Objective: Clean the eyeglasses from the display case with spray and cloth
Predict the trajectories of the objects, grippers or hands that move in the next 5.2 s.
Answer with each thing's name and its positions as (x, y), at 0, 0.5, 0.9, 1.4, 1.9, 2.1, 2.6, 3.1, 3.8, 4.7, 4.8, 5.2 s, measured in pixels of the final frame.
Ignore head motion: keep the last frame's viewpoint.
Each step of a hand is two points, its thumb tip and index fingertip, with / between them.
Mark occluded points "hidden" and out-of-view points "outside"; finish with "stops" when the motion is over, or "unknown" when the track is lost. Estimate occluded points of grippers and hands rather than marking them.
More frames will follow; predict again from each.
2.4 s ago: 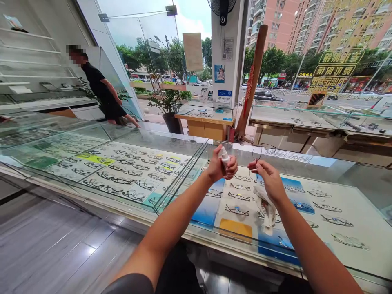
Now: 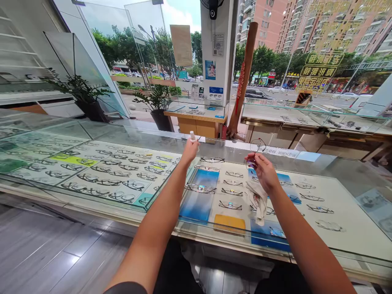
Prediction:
small white spray bottle: (193, 139) (190, 149) stops
thin red-framed eyeglasses: (255, 155) (254, 156) (255, 156) (266, 152) (264, 152) (267, 152) (261, 154) (252, 158) (252, 158) (256, 157) (254, 158) (250, 159)
beige cleaning cloth: (257, 200) (257, 200) (257, 200) (257, 200) (261, 206) (253, 202) (238, 178) (236, 166) (237, 170) (240, 172) (238, 169) (231, 157)
left hand: (198, 144)/(198, 141) (196, 153)/(193, 151) (197, 154)/(192, 150) (242, 168)/(242, 165) (259, 194)/(265, 198) (255, 183)/(257, 184) (241, 158)/(235, 164) (238, 156)/(234, 154) (241, 161)/(238, 157) (239, 160)/(242, 160) unknown
right hand: (255, 156)/(249, 156) (255, 156)/(249, 156) (255, 156)/(250, 156) (265, 150)/(260, 151) (264, 150)/(259, 151) (265, 150)/(260, 151) (262, 153)/(257, 153) (253, 158)/(247, 160) (254, 157)/(248, 159) (259, 155)/(254, 157) (257, 157)/(252, 159) (257, 159)/(251, 162)

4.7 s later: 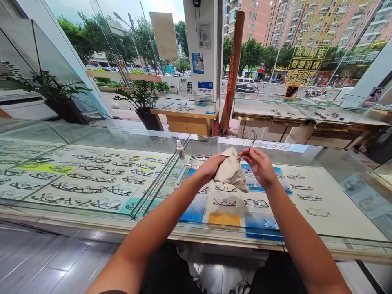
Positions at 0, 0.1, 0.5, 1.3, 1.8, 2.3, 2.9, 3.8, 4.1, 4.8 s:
thin red-framed eyeglasses: (246, 153) (244, 154) (240, 155) (252, 148) (246, 150) (245, 152) (228, 163) (231, 160) (229, 161) (229, 163)
beige cleaning cloth: (231, 170) (229, 167) (222, 155) (238, 169) (238, 170) (222, 169) (216, 161) (223, 162) stops
right hand: (249, 151)/(244, 153) (248, 153)/(243, 155) (247, 155)/(241, 158) (259, 148)/(253, 150) (252, 151)/(247, 154) (252, 151)/(245, 156) (230, 164)/(224, 167) (231, 161)/(225, 164) (229, 163)/(223, 166) (229, 166)/(224, 169)

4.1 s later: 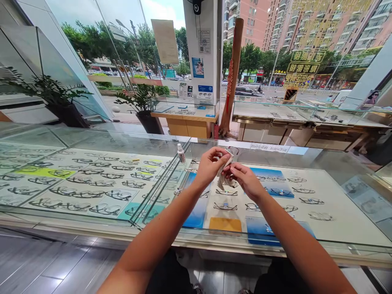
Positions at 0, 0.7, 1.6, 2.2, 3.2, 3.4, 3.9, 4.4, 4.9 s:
thin red-framed eyeglasses: (230, 165) (230, 167) (231, 171) (230, 172) (241, 158) (242, 158) (238, 159) (242, 158) (238, 158)
beige cleaning cloth: (225, 171) (226, 168) (222, 175) (221, 176) (227, 172) (232, 178) (234, 181) (235, 178) (228, 177)
left hand: (231, 155)/(226, 154) (235, 163)/(232, 159) (230, 157)/(228, 165) (229, 155)/(228, 166) (228, 154)/(234, 160) (233, 160)/(238, 170) (240, 169)/(240, 176) (242, 170)/(242, 176) (238, 164)/(241, 162)
right hand: (230, 167)/(225, 171) (230, 170)/(225, 173) (231, 172)/(228, 179) (230, 173)/(227, 179) (244, 158)/(239, 160) (244, 158)/(239, 159) (240, 160)/(234, 162) (244, 158)/(239, 159) (238, 162)/(233, 161)

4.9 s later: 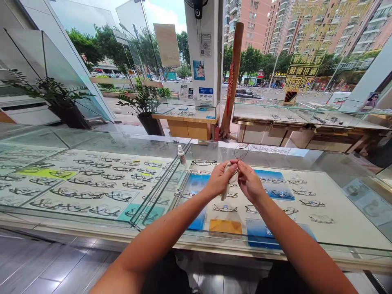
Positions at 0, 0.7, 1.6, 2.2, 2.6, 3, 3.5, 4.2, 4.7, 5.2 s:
thin red-framed eyeglasses: (238, 159) (239, 160) (241, 160) (257, 155) (253, 157) (239, 166) (239, 162) (241, 113) stops
beige cleaning cloth: (228, 178) (231, 178) (233, 179) (246, 182) (253, 196) stops
left hand: (238, 166)/(241, 163) (236, 164)/(241, 166) (235, 162)/(238, 171) (244, 174)/(248, 171) (239, 172)/(238, 172) (239, 171)/(233, 151) (237, 167)/(230, 150) (236, 119)/(218, 106) (235, 120)/(222, 108) (234, 120)/(222, 107)
right hand: (238, 163)/(233, 162) (240, 164)/(233, 163) (245, 160)/(239, 160) (263, 151)/(258, 150) (255, 155)/(251, 159) (243, 168)/(243, 177) (247, 158)/(243, 162) (253, 124)/(261, 106) (255, 122)/(261, 107) (255, 120)/(263, 110)

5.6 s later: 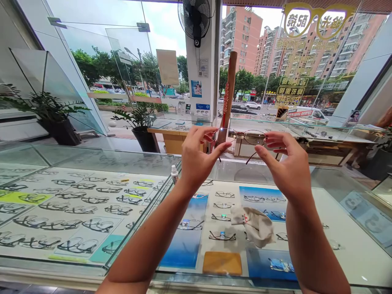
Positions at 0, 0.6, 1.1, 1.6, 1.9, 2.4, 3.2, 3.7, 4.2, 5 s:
left hand: (232, 144)/(220, 132) (230, 142)/(214, 133) (231, 141)/(214, 133) (232, 143)/(213, 134) (232, 142)/(214, 134) (228, 142)/(214, 134) (233, 145)/(213, 135) (232, 144)/(212, 135) (220, 137)/(206, 129) (221, 142)/(206, 129)
right hand: (257, 146)/(264, 136) (258, 146)/(266, 137) (257, 145)/(264, 139) (254, 146)/(261, 139) (254, 145)/(262, 138) (257, 144)/(265, 136) (256, 145)/(263, 136) (253, 146)/(260, 136) (251, 148)/(251, 132) (262, 139)/(258, 134)

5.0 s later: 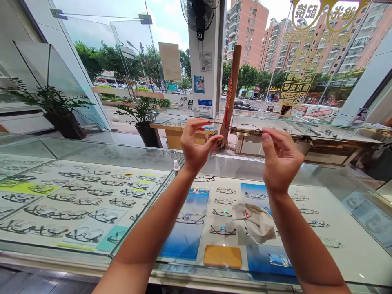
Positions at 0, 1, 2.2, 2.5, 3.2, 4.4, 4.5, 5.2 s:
thin red-framed eyeglasses: (239, 131) (245, 133) (241, 142) (239, 148) (239, 154) (228, 149) (217, 159) (198, 200)
left hand: (224, 137)/(208, 124) (234, 142)/(214, 126) (238, 150)/(229, 133) (239, 155)/(232, 139) (236, 156)/(231, 136) (228, 151)/(224, 153) (217, 162)/(213, 164) (188, 200)/(189, 201)
right hand: (266, 135)/(262, 130) (273, 131)/(271, 131) (252, 144)/(251, 144) (247, 152)/(248, 155) (242, 154)/(241, 156) (257, 144)/(256, 154) (261, 143)/(261, 154) (254, 150)/(257, 159)

